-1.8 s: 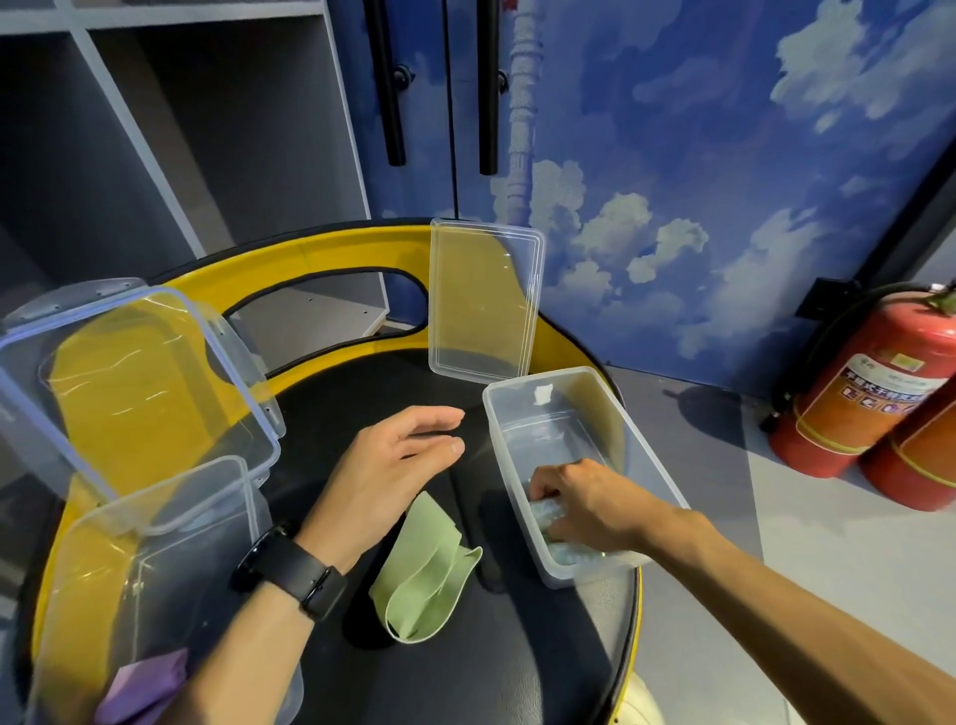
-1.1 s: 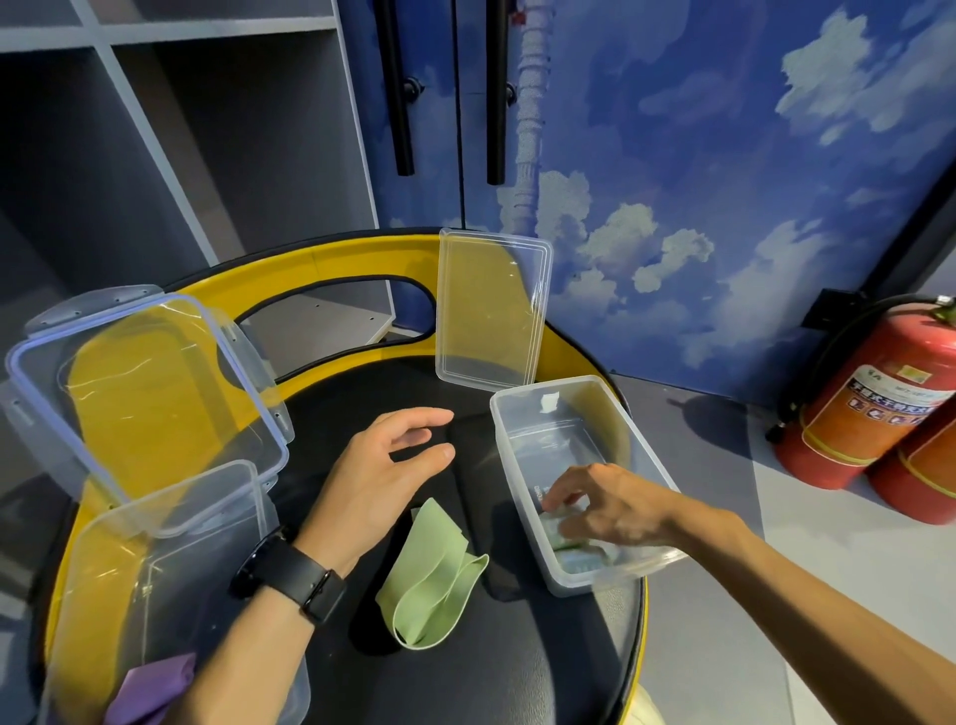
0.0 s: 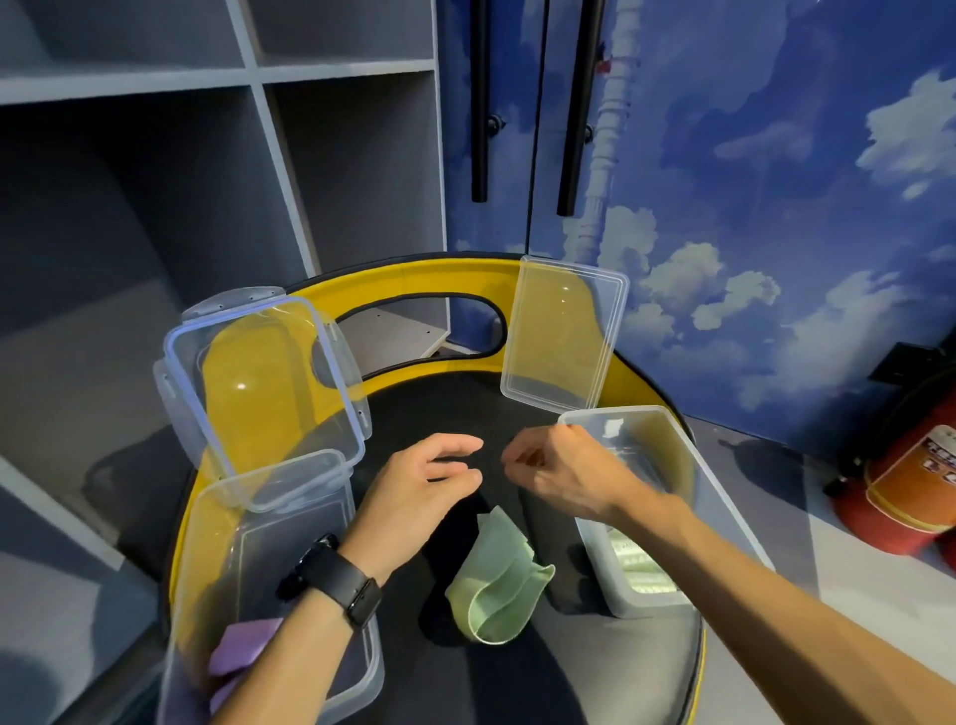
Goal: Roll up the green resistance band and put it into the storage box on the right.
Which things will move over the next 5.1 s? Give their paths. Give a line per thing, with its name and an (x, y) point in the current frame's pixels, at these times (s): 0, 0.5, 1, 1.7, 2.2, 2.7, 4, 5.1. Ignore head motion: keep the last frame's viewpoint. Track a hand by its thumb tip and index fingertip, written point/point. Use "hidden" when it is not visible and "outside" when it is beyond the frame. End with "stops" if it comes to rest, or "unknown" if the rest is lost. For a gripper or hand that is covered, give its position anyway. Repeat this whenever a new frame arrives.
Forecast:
light green resistance band: (497, 580) (500, 585) (495, 566) (445, 447) (453, 367) (441, 390) (448, 436) (452, 442)
left hand: (479, 473)/(488, 442) (464, 499)/(481, 473) (442, 491)/(443, 454) (423, 324)/(435, 308) (434, 249)/(439, 236) (426, 228)/(437, 213) (431, 360)/(431, 321) (439, 384)/(440, 341)
right hand: (513, 464)/(501, 470) (479, 493)/(495, 499) (474, 480)/(468, 487) (459, 329)/(441, 331) (467, 269)/(433, 277) (461, 227)/(435, 220) (456, 352)/(453, 338) (457, 380)/(459, 360)

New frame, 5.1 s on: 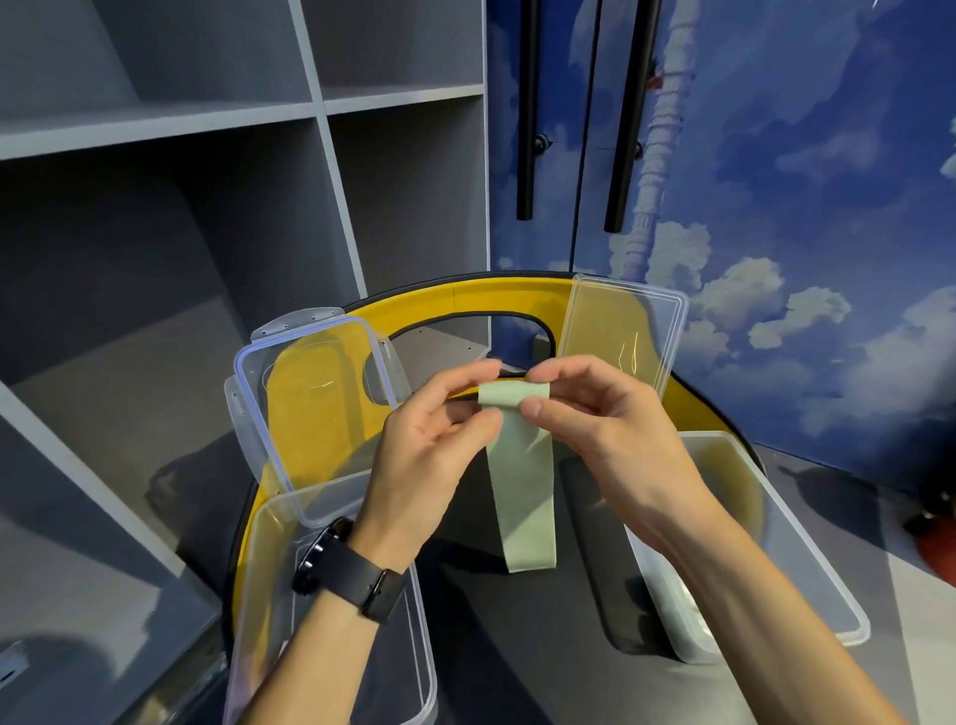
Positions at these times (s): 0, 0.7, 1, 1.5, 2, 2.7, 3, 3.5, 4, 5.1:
light green resistance band: (521, 471) (515, 461) (511, 472) (511, 460) (517, 459) (510, 456) (524, 462) (506, 461) (518, 458) (501, 452)
left hand: (507, 411)/(508, 367) (497, 401)/(501, 365) (510, 400)/(504, 355) (496, 417)/(505, 381) (506, 402)/(498, 364) (508, 420)/(508, 381) (505, 408)/(506, 369) (501, 422)/(501, 387) (507, 419)/(504, 368) (487, 420)/(485, 389)
right hand: (523, 406)/(526, 385) (529, 396)/(515, 372) (535, 399)/(528, 378) (531, 393)/(518, 371) (532, 411)/(530, 387) (531, 399)/(522, 376) (536, 411)/(525, 380) (534, 394)/(514, 379) (533, 422)/(519, 380) (529, 442)/(512, 387)

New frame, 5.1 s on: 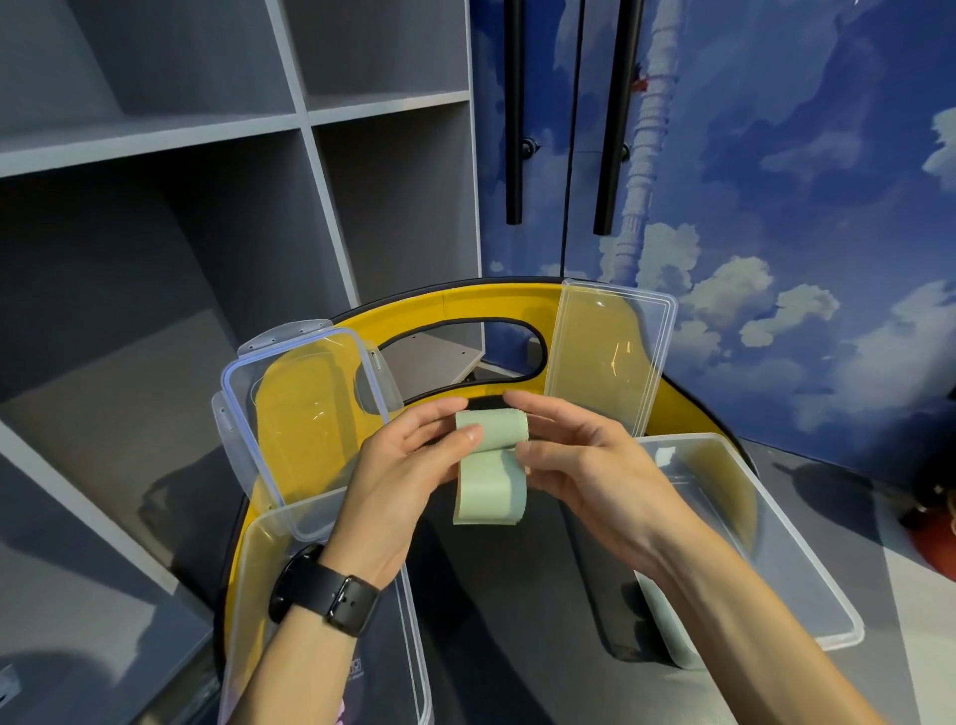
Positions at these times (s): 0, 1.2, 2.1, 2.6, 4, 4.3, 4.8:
light green resistance band: (490, 463) (500, 445) (520, 463) (545, 463) (665, 552) stops
left hand: (476, 432)/(473, 400) (481, 436)/(476, 405) (516, 484)/(508, 448) (531, 481)/(531, 436) (557, 493)/(571, 459) stops
right hand: (518, 452)/(500, 398) (517, 445)/(507, 421) (506, 477)/(496, 446) (534, 471)/(521, 448) (672, 556)/(644, 534) (671, 548)/(643, 526) (665, 533)/(640, 520)

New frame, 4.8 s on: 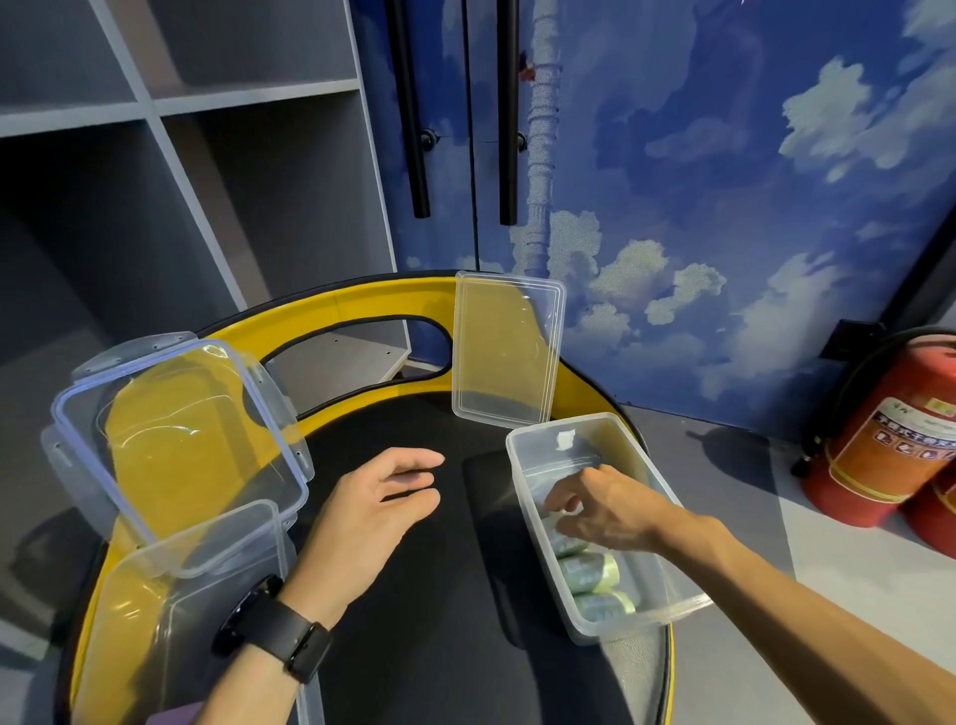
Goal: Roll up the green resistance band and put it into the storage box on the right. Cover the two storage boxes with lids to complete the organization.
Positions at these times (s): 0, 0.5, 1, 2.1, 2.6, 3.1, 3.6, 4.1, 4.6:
clear storage box with pink rolls: (191, 635) (191, 635) (191, 635) (193, 697) (242, 675) (345, 624) (379, 608) stops
clear lid with blue rim: (179, 453) (179, 453) (179, 453) (179, 453) (179, 453) (179, 453) (179, 453) (164, 483) (190, 479)
left hand: (435, 491)/(445, 456) (375, 507)/(385, 477) (182, 554)/(190, 531) (99, 684)/(57, 707) (118, 688)/(122, 671) (238, 625)/(231, 627) (281, 601)/(265, 589) (160, 522)/(153, 527) (69, 494)/(27, 516)
right hand: (559, 516)/(539, 506) (502, 458)/(488, 467) (278, 499)/(277, 493) (290, 558)/(287, 549) (315, 556)/(310, 553) (392, 523)/(389, 524) (418, 513)/(417, 503) (311, 452)/(324, 439) (244, 401)/(247, 382)

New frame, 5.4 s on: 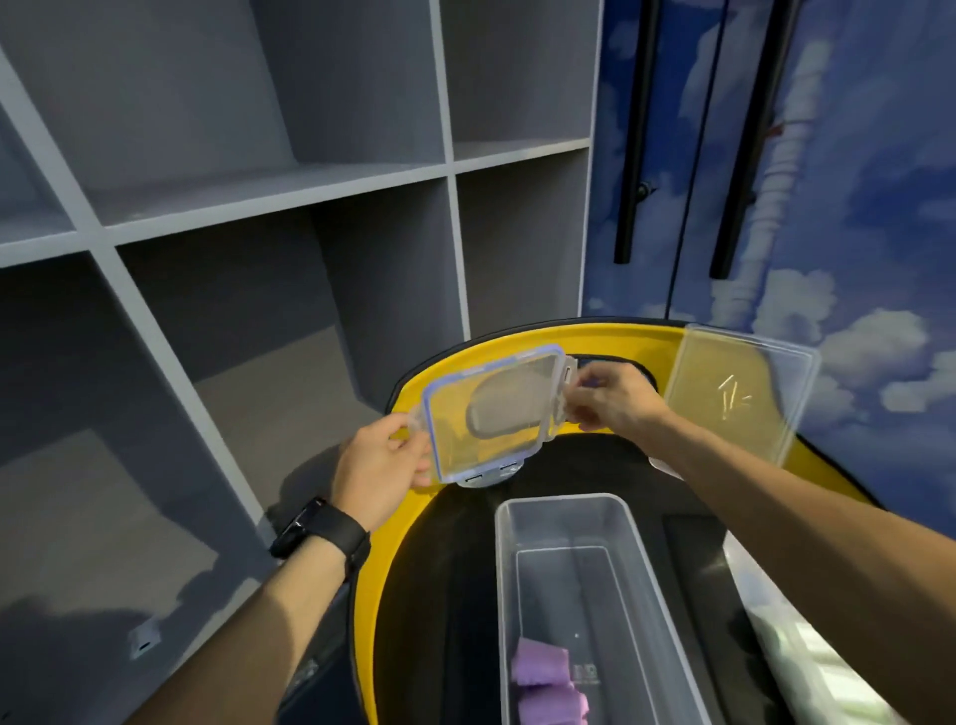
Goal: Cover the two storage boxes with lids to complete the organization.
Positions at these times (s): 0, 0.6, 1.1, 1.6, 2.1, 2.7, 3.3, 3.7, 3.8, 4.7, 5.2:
clear lid with blue rim: (494, 414) (587, 523) (597, 571) (596, 636) (597, 648) (597, 646) (593, 634) stops
left hand: (423, 430)/(434, 432) (509, 544)/(486, 503) (520, 566)/(511, 553) (515, 635)/(506, 614) (514, 640)/(509, 633) (516, 645)/(501, 611) (509, 632)/(512, 623) (510, 627)/(518, 605) (511, 627)/(519, 604) (523, 539)/(508, 539) (522, 533)/(506, 547)
right hand: (564, 394)/(569, 398) (664, 526)/(668, 514) (669, 582)/(673, 574) (660, 627)/(665, 613) (666, 645)/(668, 625) (662, 654)/(662, 634) (633, 604)/(652, 591) (634, 621)/(642, 604) (634, 620)/(641, 603) (606, 613)/(627, 577) (609, 613)/(625, 568)

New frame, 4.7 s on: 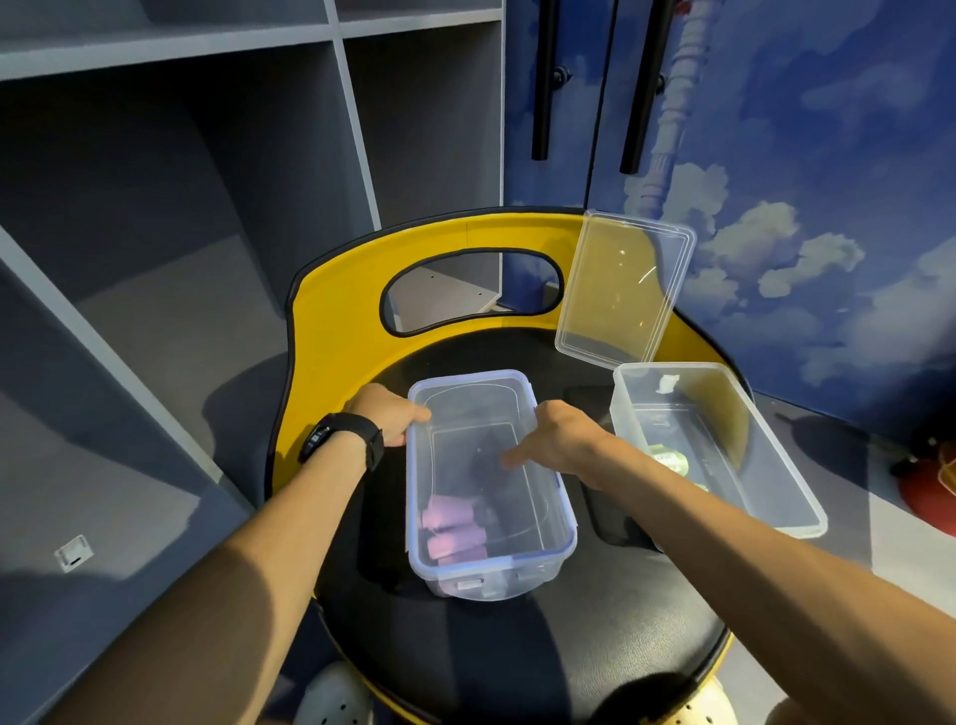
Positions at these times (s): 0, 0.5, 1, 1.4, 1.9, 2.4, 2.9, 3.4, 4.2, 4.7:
clear storage box with pink rolls: (487, 496) (487, 496) (487, 496) (487, 496) (487, 496) (487, 496) (483, 507) (386, 491) (377, 489) (377, 489)
clear lid with blue rim: (485, 472) (485, 474) (477, 472) (477, 486) (477, 485) (478, 487) (482, 487) (386, 473) (371, 471) (371, 471)
left hand: (430, 414)/(418, 416) (430, 408)/(416, 422) (490, 392)/(466, 363) (496, 407)/(462, 370) (503, 410)/(461, 375) (504, 410)/(462, 381) (475, 460)/(449, 417) (385, 452)/(362, 411) (491, 415)/(477, 391) (659, 421)/(632, 442)
right hand: (500, 462)/(521, 435) (501, 461)/(520, 428) (483, 584)/(447, 471) (485, 603)/(445, 488) (487, 603)/(444, 492) (489, 604)/(447, 494) (521, 489)/(514, 459) (428, 477)/(432, 451) (523, 434)/(515, 403) (764, 414)/(762, 415)

